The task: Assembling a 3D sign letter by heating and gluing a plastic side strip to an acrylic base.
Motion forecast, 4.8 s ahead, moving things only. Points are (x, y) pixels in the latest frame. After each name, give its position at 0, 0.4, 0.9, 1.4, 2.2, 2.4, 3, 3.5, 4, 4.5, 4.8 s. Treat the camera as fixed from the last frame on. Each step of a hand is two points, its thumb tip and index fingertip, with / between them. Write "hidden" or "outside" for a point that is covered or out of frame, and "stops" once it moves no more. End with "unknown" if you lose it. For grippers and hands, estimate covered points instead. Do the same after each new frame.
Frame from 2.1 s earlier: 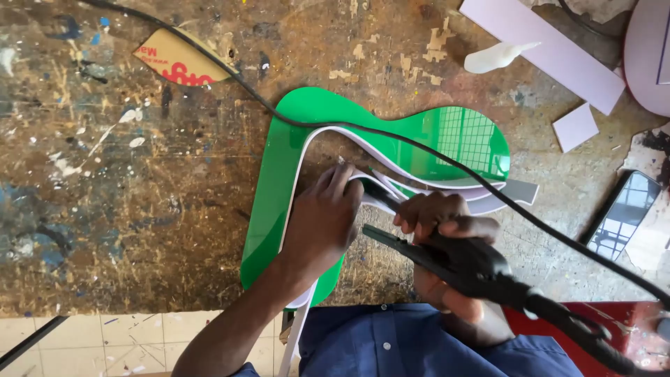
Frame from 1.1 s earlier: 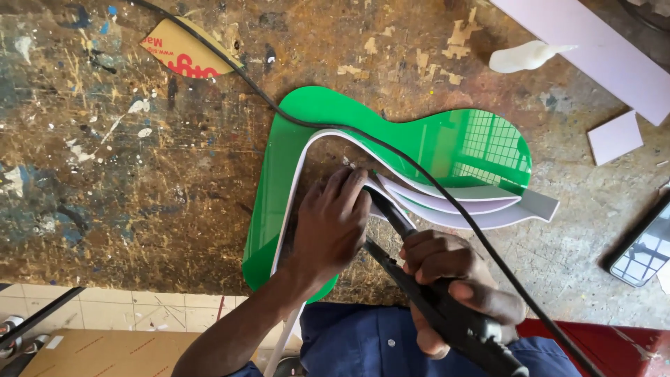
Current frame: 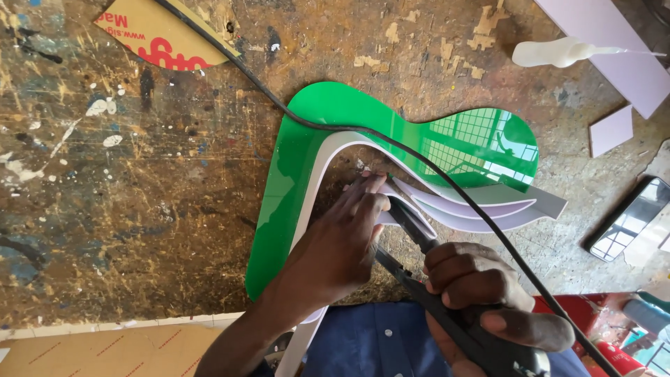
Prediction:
black hair straightener: (476, 325) (458, 323) (465, 328) (479, 368) (483, 374) (480, 371) outside (475, 376) (478, 369) (465, 351) (471, 341)
left hand: (373, 224)/(387, 206) (357, 230)/(387, 209) (347, 243)/(381, 218) (354, 241)/(387, 196) (365, 230)/(380, 215) (367, 230)/(379, 217) (375, 229)/(379, 219) (381, 224)/(380, 213) stops
right hand: (501, 348)/(495, 327) (486, 349)/(490, 336) outside/(480, 318) outside/(487, 342) outside/(504, 345) outside/(493, 339) outside/(489, 349) outside/(478, 336) outside/(483, 332) outside/(458, 314) (459, 371)/(473, 310)

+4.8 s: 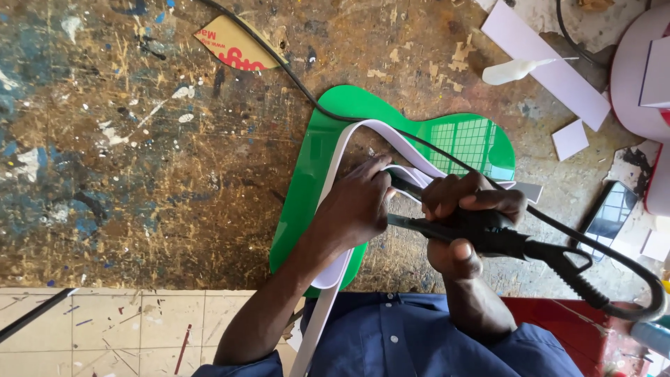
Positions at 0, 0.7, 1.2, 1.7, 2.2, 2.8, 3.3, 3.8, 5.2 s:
black hair straightener: (471, 228) (475, 229) (472, 234) (483, 246) (498, 248) (500, 240) (512, 265) (509, 259) (484, 243)
long white plastic side strip: (397, 169) (400, 168) (398, 168) (401, 168) (403, 169) (412, 173) (413, 173) (412, 172) (406, 170)
right hand: (464, 250)/(471, 207) (468, 251)/(473, 206) (459, 256)/(468, 212) (451, 270)/(468, 222) (480, 281)/(493, 227) (481, 263)/(488, 217) (489, 294)/(502, 238) (502, 296)/(509, 239) (485, 293)/(486, 232)

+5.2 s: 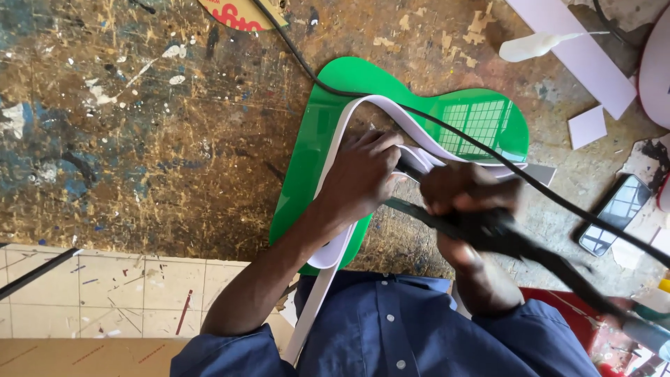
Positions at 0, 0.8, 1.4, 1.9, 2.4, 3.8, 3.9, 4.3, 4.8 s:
black hair straightener: (479, 228) (491, 243) (491, 230) (502, 234) (498, 218) (447, 73) stops
long white plastic side strip: (408, 150) (411, 147) (411, 149) (412, 149) (420, 156) (420, 166) (419, 167) (421, 169) (426, 165)
left hand: (395, 176)/(394, 164) (398, 174)/(393, 162) (397, 175)/(395, 161) (398, 168)/(398, 165) (399, 163)/(399, 166) (403, 174)/(399, 164) (401, 171)/(397, 163) (390, 173)/(409, 164) (401, 175)/(410, 174)
right hand: (476, 280)/(483, 217) (443, 281)/(461, 219) (466, 266)/(471, 206) (468, 258)/(485, 206) (476, 243)/(475, 196) (434, 193)/(438, 189) (432, 195)/(430, 185) (424, 184)/(427, 186) (425, 184)/(424, 175)

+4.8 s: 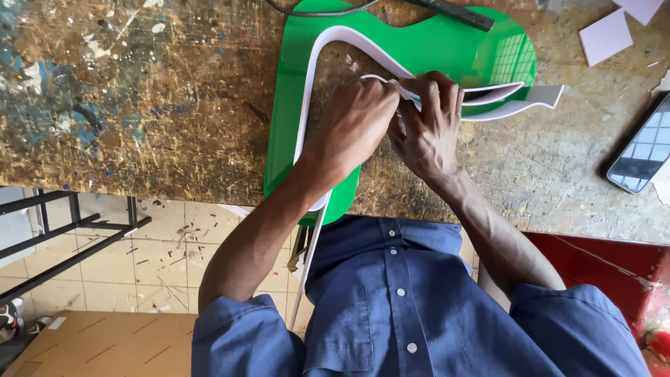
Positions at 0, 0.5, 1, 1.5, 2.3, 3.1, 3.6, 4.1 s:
long white plastic side strip: (400, 88) (405, 91) (413, 93) (412, 92) (407, 90) (394, 93) (393, 85) (389, 83)
left hand: (377, 103)/(385, 101) (385, 104)/(394, 97) (391, 99)/(396, 97) (395, 102)/(402, 90) (405, 105)/(403, 82) (358, 118)/(371, 108) (367, 113)/(380, 100) (359, 120)/(379, 104)
right hand: (400, 109)/(395, 96) (387, 103)/(397, 91) (390, 105)/(396, 95) stops

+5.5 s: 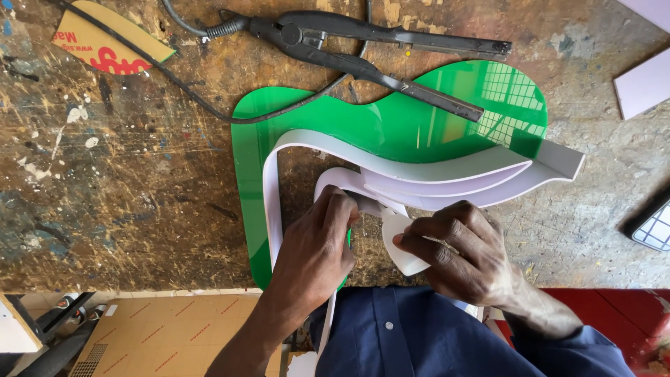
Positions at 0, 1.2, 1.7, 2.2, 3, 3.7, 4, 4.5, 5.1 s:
black hair straightener: (351, 47) (351, 47) (351, 47) (351, 47) (351, 47) (477, 111) outside outside (407, 311)
small white glue bottle: (404, 241) (427, 248) (547, 186) (552, 97) outside stops
long white plastic side strip: (354, 180) (356, 179) (356, 187) (369, 200) (374, 203) (363, 201) (359, 202) (349, 189) (344, 186)
green acrylic letter base: (345, 117) (345, 117) (345, 117) (345, 117) (345, 117) (352, 115) (351, 119) (348, 104) (348, 104)
left hand: (339, 225)/(351, 227) (327, 235)/(348, 226) (329, 230)/(345, 229) (345, 220)/(353, 221) (345, 219)/(362, 205) (334, 223)/(347, 223) (333, 224)/(348, 222) (333, 214)/(341, 211) (338, 225)/(353, 214)
right hand: (410, 256)/(401, 243) (452, 258)/(425, 244) (514, 195)/(551, 162) unknown

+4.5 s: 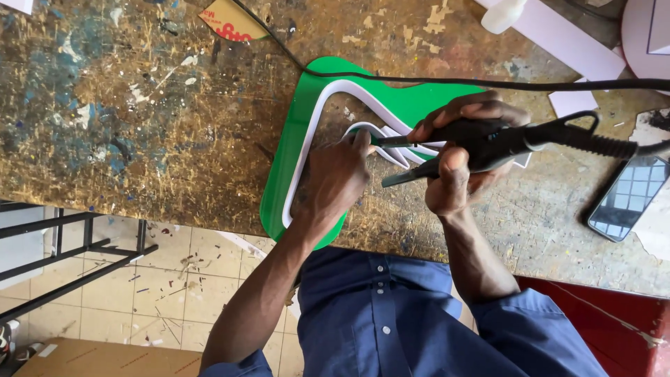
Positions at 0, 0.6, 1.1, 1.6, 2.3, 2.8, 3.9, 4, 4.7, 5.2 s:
black hair straightener: (471, 145) (416, 138) (406, 135) (394, 135) (388, 139) (395, 140) (391, 143) (399, 148) (385, 142) (397, 142)
long white plastic side strip: (371, 129) (367, 127) stops
left hand: (355, 151)/(362, 146) (356, 164)/(370, 151) (363, 162)/(375, 134) (358, 165)/(373, 130) (357, 160)/(369, 130) (359, 168)/(370, 133) (359, 164)/(367, 129) (358, 164)/(367, 129) (358, 167)/(368, 136) (361, 157)/(372, 135)
right hand: (461, 153)/(474, 115) (423, 161)/(403, 107) (410, 153)/(404, 110) (406, 149)/(394, 113) (394, 153)/(383, 119) (403, 149)/(388, 117) (399, 159)/(384, 123) (401, 160)/(387, 123) (396, 163)/(378, 127) (411, 156)/(395, 121)

